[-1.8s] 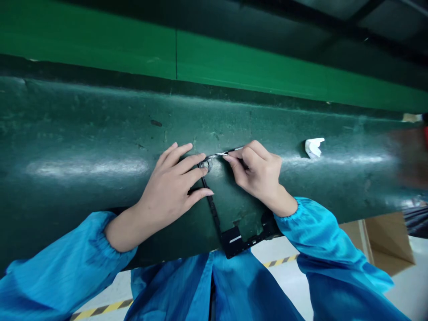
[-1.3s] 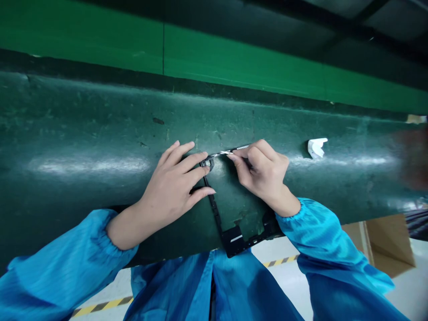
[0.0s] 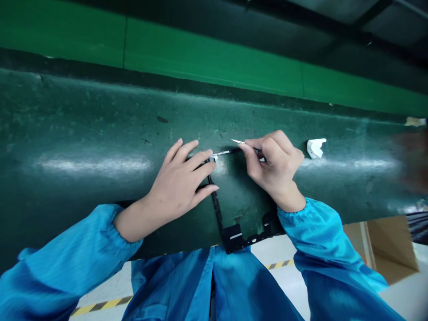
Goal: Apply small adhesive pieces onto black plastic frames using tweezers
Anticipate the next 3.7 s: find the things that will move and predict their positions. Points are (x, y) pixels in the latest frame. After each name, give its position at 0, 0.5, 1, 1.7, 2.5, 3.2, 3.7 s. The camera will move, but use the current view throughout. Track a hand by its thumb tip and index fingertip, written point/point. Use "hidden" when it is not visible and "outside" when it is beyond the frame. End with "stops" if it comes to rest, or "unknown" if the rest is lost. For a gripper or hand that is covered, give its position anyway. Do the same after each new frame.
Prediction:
black plastic frame: (241, 196) (241, 196) (241, 196) (241, 196) (246, 203) (237, 212) (235, 211)
metal tweezers: (249, 146) (248, 149) (249, 147) (266, 146) (253, 150) (236, 170) (251, 170)
left hand: (215, 185)/(216, 166) (215, 184)/(220, 168) (215, 185)/(221, 169) (215, 184)/(221, 169) (206, 166)/(208, 163) (222, 179)/(220, 168) (218, 174)/(223, 169)
right hand: (243, 147)/(247, 150) (243, 149)/(247, 151) (246, 148)/(250, 149) (257, 147)/(266, 147) (246, 151)/(253, 149) (228, 171)/(232, 166) (243, 172)/(246, 165)

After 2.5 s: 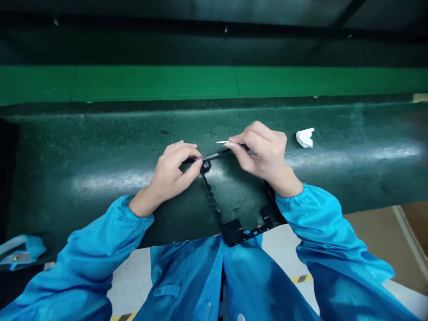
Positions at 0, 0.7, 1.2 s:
black plastic frame: (241, 193) (237, 204) (235, 204)
metal tweezers: (234, 144) (222, 162) (230, 157)
left hand: (199, 162)/(201, 159) (215, 172)/(215, 165) (214, 170)/(219, 166)
right hand: (228, 145)/(234, 143) (215, 163)/(219, 159) (224, 160)/(227, 155)

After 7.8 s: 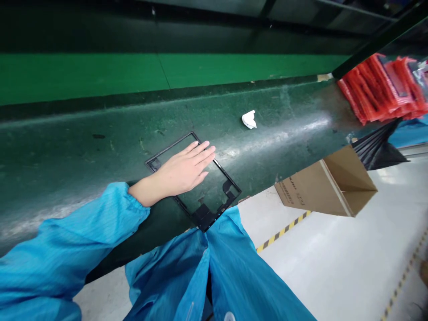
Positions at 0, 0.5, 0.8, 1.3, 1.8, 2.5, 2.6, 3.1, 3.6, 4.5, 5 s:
black plastic frame: (194, 178) (194, 178) (194, 178) (194, 178) (194, 178) (194, 178) (194, 178) (194, 178) (194, 178) (194, 178) (191, 169)
metal tweezers: hidden hidden hidden (251, 183) (248, 181) (246, 180) (246, 180) (245, 179) (246, 181) (288, 183) (248, 184)
left hand: (207, 173)/(214, 155) (205, 174)/(210, 153) (201, 173)/(205, 150) (202, 173)/(205, 151) (202, 174)/(208, 150) stops

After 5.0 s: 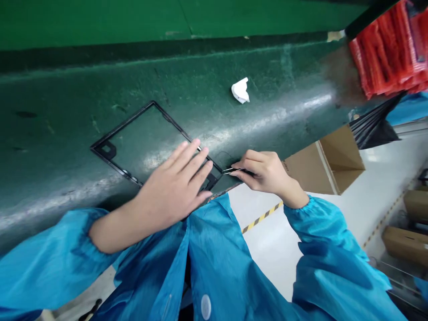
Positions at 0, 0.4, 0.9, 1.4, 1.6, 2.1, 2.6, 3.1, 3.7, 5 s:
metal tweezers: (239, 170) (237, 169) (236, 171) (234, 172) (235, 172) (235, 171) (234, 170) (234, 172) (236, 173) (164, 135)
thin black adhesive strip: hidden hidden hidden (224, 156) (224, 156) (224, 156) (224, 156) hidden hidden (140, 161)
right hand: (234, 174)/(234, 168) (233, 173)/(233, 169) (232, 172)/(235, 173) (231, 173)/(237, 175) (230, 171)/(237, 176) (231, 174)/(233, 170) (231, 173)/(233, 170) (228, 173)/(232, 173) (227, 177)/(233, 175) (137, 158)/(157, 126)

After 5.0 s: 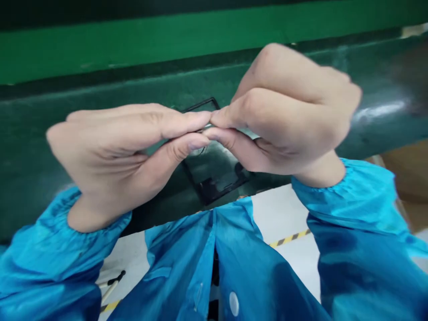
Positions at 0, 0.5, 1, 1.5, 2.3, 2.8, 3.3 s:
metal tweezers: (224, 125) (156, 104) (194, 113) (190, 121) (183, 127) stops
thin black adhesive strip: (197, 146) (128, 133) (91, 123) (99, 127) (108, 132) stops
left hand: (205, 131)/(199, 115) (84, 108)/(70, 96) (68, 107)/(60, 104) (100, 121)/(105, 118) (179, 149)/(163, 119) (179, 148)/(167, 119) (180, 149)/(168, 121)
right hand: (206, 139)/(216, 120) (152, 116)/(159, 102) (191, 121)/(191, 116) (193, 127)/(190, 121) (183, 134)/(182, 128) (183, 133)/(182, 128) (180, 132)/(185, 131)

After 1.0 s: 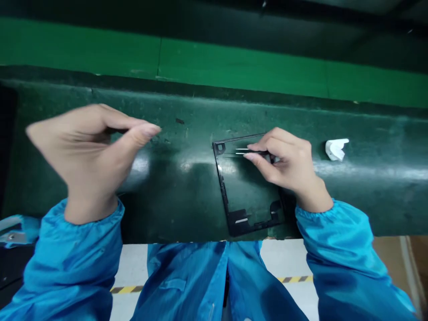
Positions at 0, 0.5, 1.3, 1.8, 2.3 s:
metal tweezers: (254, 152) (242, 153) (232, 156) stops
left hand: (162, 128)/(157, 126) (167, 135)/(169, 131) (223, 176)/(216, 144) (224, 175)/(219, 144) (223, 177)/(220, 146)
right hand: (249, 158)/(250, 153) (243, 160)/(243, 154) (229, 162)/(231, 157) stops

